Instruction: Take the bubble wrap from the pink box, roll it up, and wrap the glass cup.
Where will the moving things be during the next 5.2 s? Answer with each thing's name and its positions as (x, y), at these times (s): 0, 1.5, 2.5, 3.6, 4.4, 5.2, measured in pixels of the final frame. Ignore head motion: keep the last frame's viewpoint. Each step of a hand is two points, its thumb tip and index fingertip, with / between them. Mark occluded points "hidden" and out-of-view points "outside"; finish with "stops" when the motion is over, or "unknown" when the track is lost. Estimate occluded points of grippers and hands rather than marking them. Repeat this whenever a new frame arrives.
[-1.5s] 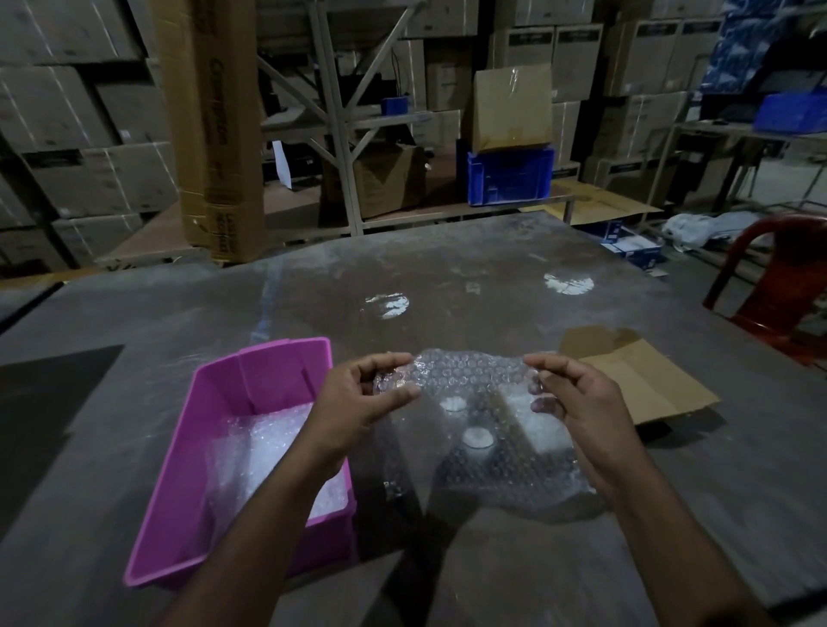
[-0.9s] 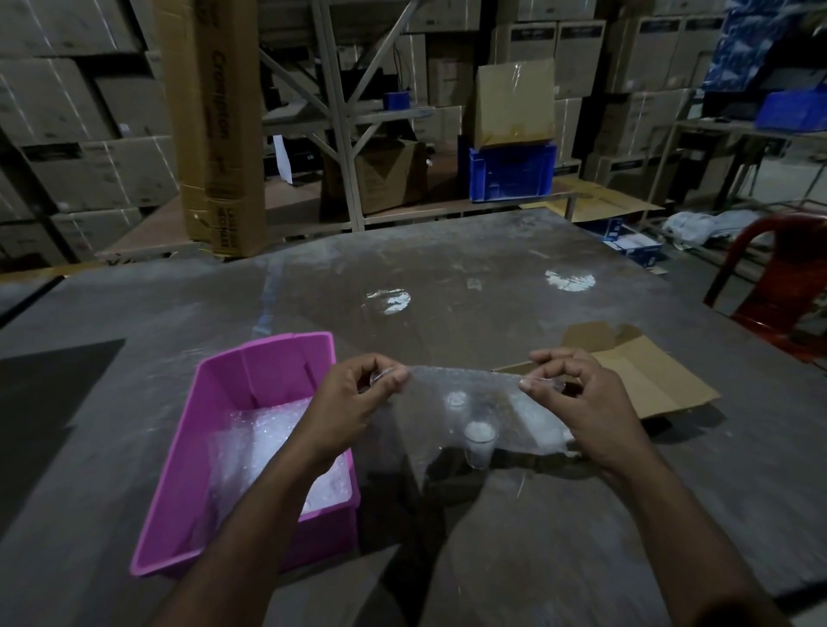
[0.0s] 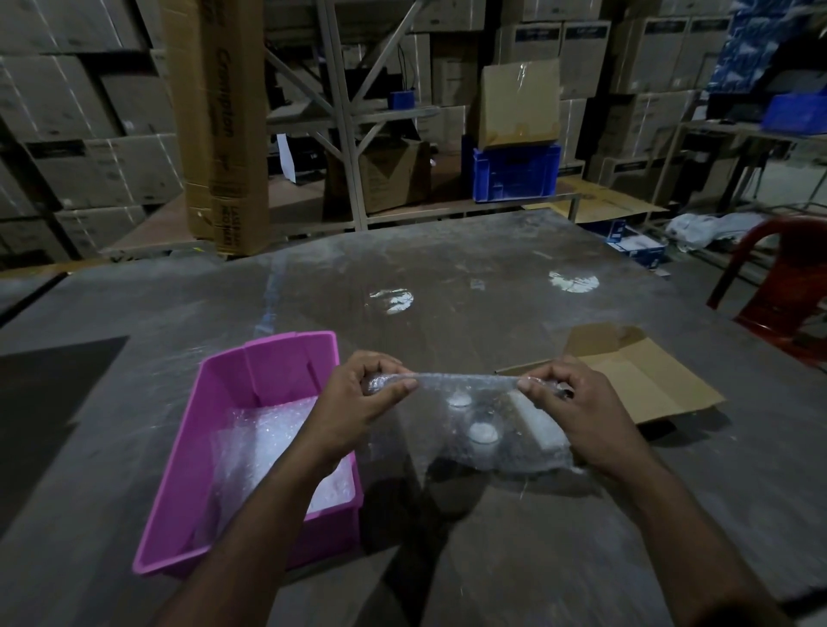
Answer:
clear bubble wrap sheet: (468, 414) (457, 415) (450, 393) (452, 389) (445, 410) (436, 406)
left hand: (413, 380)/(408, 377) (423, 390)/(428, 376) (418, 405)/(418, 384) (413, 403)/(416, 392) (388, 377)/(397, 368) (415, 409)/(427, 405)
right hand: (522, 381)/(523, 389) (505, 399)/(510, 400) (495, 395)/(500, 390) (502, 385)/(506, 404) (480, 441)/(470, 435) (466, 402)/(464, 404)

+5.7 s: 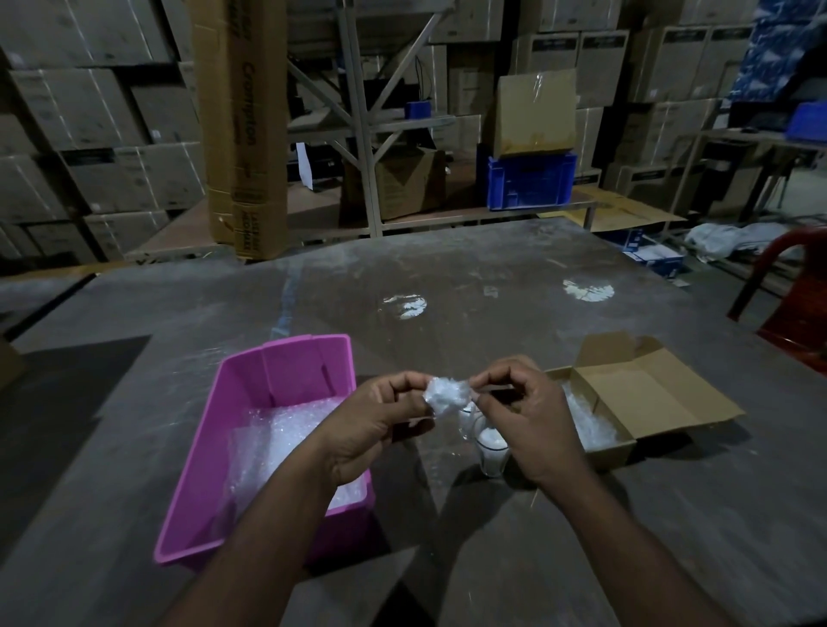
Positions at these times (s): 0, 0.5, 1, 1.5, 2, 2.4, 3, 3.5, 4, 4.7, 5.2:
clear bubble wrap sheet: (447, 396) (444, 398) (504, 375) (460, 399) (464, 403) (465, 404) (464, 410) (467, 409) stops
clear bubble wrap sheet: hidden hidden hidden hidden hidden hidden hidden hidden hidden (270, 456) (254, 463)
left hand: (437, 407)/(442, 390) (444, 409)/(444, 389) (414, 404)/(416, 384) (404, 416)/(404, 400) (403, 416)/(404, 401) (403, 417)/(404, 403) (402, 412)/(401, 400) (391, 408)/(392, 397) (339, 411)/(344, 400) (228, 461)/(223, 446) (239, 471)/(214, 430)
right hand: (474, 394)/(473, 389) (449, 410)/(447, 388) (511, 374)/(513, 369) (476, 394)/(465, 396) (480, 397)/(463, 397) (472, 406)/(462, 392) (472, 416)/(467, 400) (468, 411)/(463, 398) (394, 378)/(388, 375) (326, 489)/(311, 470) (296, 431)/(285, 437)

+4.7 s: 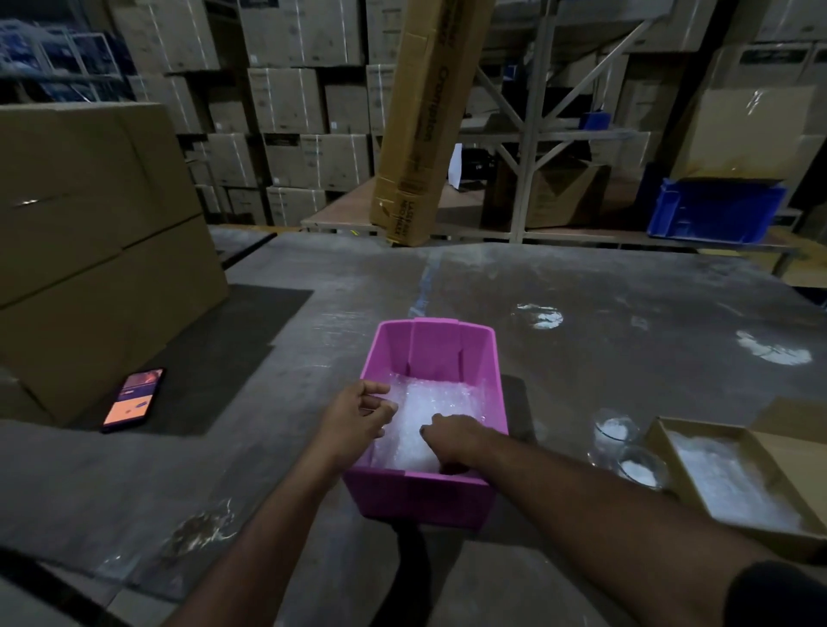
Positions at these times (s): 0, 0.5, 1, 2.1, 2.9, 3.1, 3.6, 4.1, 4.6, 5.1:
clear bubble wrap sheet: (424, 414) (411, 415) (433, 412) (556, 414) (611, 405) (602, 429) (605, 434) (615, 429) (611, 434) (604, 418)
left hand: (392, 406)/(388, 392) (400, 418)/(384, 378) (421, 388)/(409, 376) (514, 364)/(509, 328) (579, 421)/(577, 391) (574, 389)/(554, 385) (566, 380)/(585, 369) (577, 399)/(578, 373) (581, 399)/(580, 386) (577, 392)/(576, 379)
right hand: (452, 462)/(440, 441) (443, 401)/(430, 403) (462, 388)/(455, 392) (572, 406)/(595, 357) (641, 415)/(649, 408) (644, 409)/(655, 410) (638, 409)/(636, 390) (653, 399)/(657, 369) (639, 417)/(641, 397) (629, 415)/(632, 397)

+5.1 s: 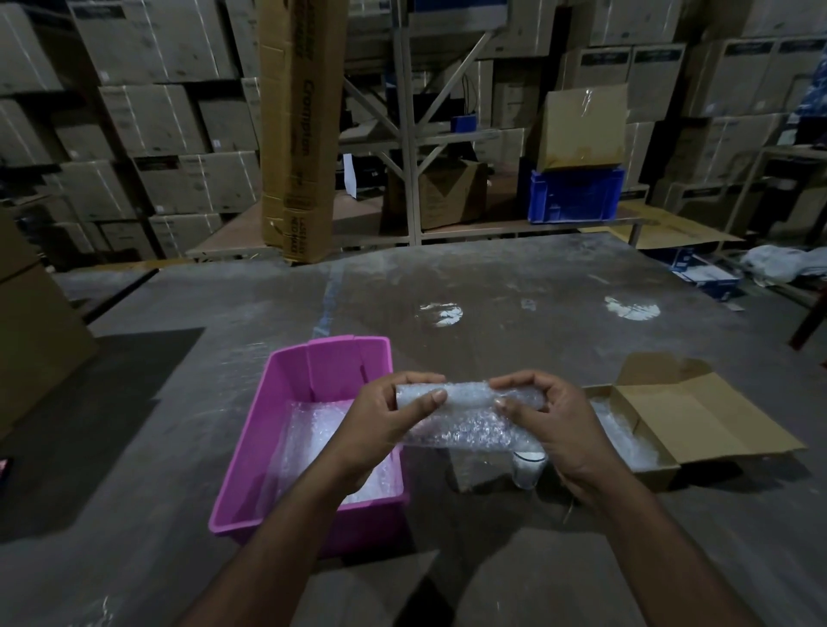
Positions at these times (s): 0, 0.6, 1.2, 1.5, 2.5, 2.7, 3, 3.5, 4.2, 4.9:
clear bubble wrap sheet: (468, 415) (470, 400) (477, 388) (484, 403) (476, 415) (478, 417) (478, 411) (478, 417) (539, 427) (522, 443)
left hand: (442, 395)/(444, 381) (444, 407)/(441, 391) (462, 407)/(465, 399) (477, 417)/(487, 409) (468, 405)/(469, 387) (468, 399)/(475, 394) (485, 422)/(477, 401) (480, 430)/(477, 411) (488, 458)/(490, 434) (507, 465)/(506, 430)
right hand: (494, 405)/(492, 388) (491, 400)/(490, 373) (508, 395)/(510, 363) (478, 424)/(484, 376) (472, 447)/(478, 383) (477, 439)/(482, 393) (484, 424)/(490, 404) (487, 422)/(489, 393) (546, 443)/(531, 408) (537, 455)/(537, 451)

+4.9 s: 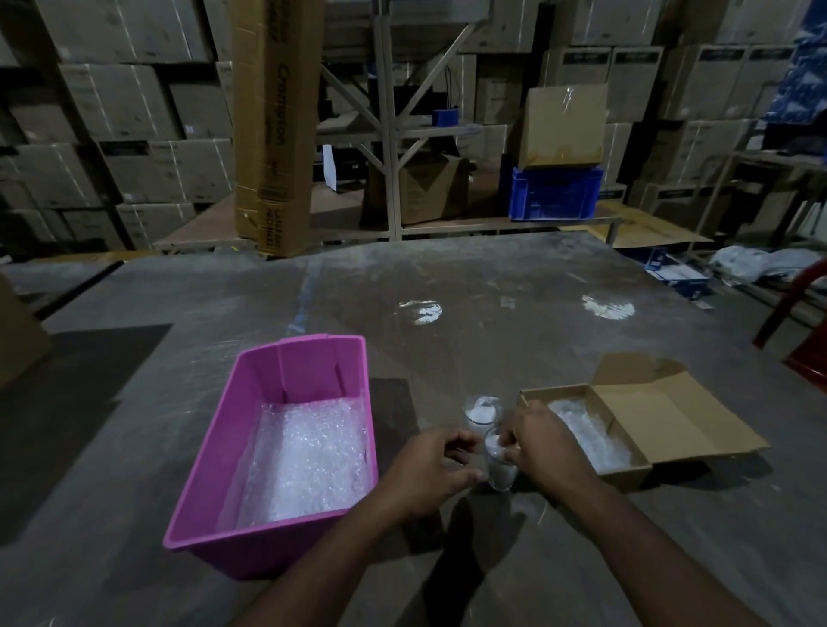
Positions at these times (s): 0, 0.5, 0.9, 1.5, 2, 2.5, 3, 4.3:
small glass cup: (501, 464) (503, 463) (503, 459) (504, 455) (504, 460) (504, 463) (504, 463) (432, 474)
left hand: (482, 470)/(481, 433) (483, 478)/(504, 436) (479, 464)/(500, 441) (486, 472)/(498, 453) (488, 455)/(500, 436) (469, 429)/(469, 413) (456, 427)/(452, 411) (408, 423)/(410, 415)
right hand: (512, 457)/(512, 453) (516, 453)/(504, 444) (536, 473)/(501, 461) (524, 478)/(503, 463) (526, 460)/(497, 449) (511, 418)/(474, 408) (501, 418)/(473, 415) (455, 489)/(427, 461)

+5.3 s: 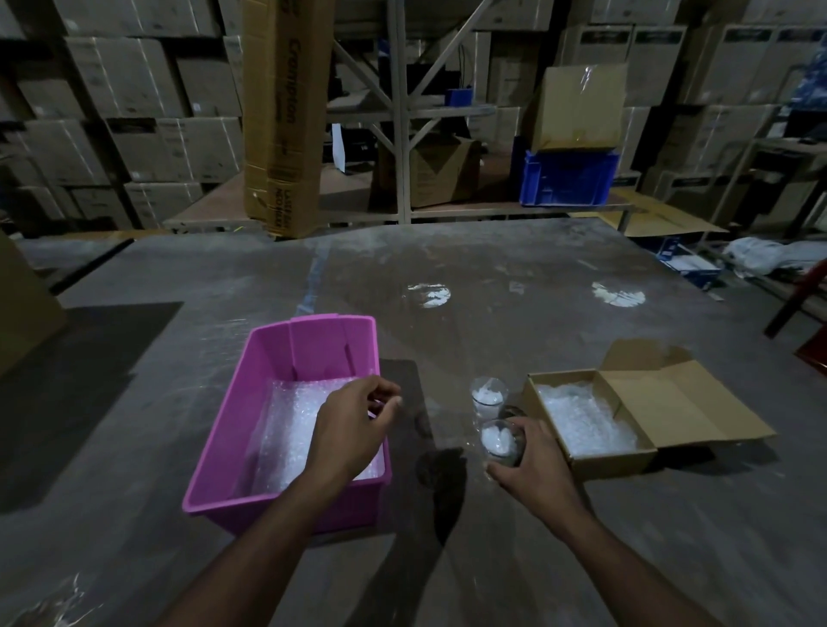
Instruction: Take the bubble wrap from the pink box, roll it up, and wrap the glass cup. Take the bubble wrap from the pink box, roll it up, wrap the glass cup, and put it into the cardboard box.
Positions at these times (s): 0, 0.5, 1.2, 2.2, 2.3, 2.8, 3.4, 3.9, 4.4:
large bubble wrap sheet: hidden hidden (307, 426) (311, 427) (310, 431) (314, 420) (322, 410) (326, 382) (354, 359)
left hand: (396, 400)/(399, 394) (369, 393)/(372, 391) (294, 437)/(281, 422) (291, 443)/(280, 421) (298, 448)/(278, 420) (287, 406)/(286, 397) (313, 382)/(312, 372) (302, 325)/(320, 326) (319, 332)/(326, 332)
right hand: (484, 467)/(504, 426) (465, 449)/(478, 396) (324, 444)/(322, 430) (350, 436)/(340, 442) (338, 416)/(330, 420) (340, 372)/(340, 375) (354, 341)/(352, 332) (387, 355)/(405, 335) (435, 317)/(453, 300)

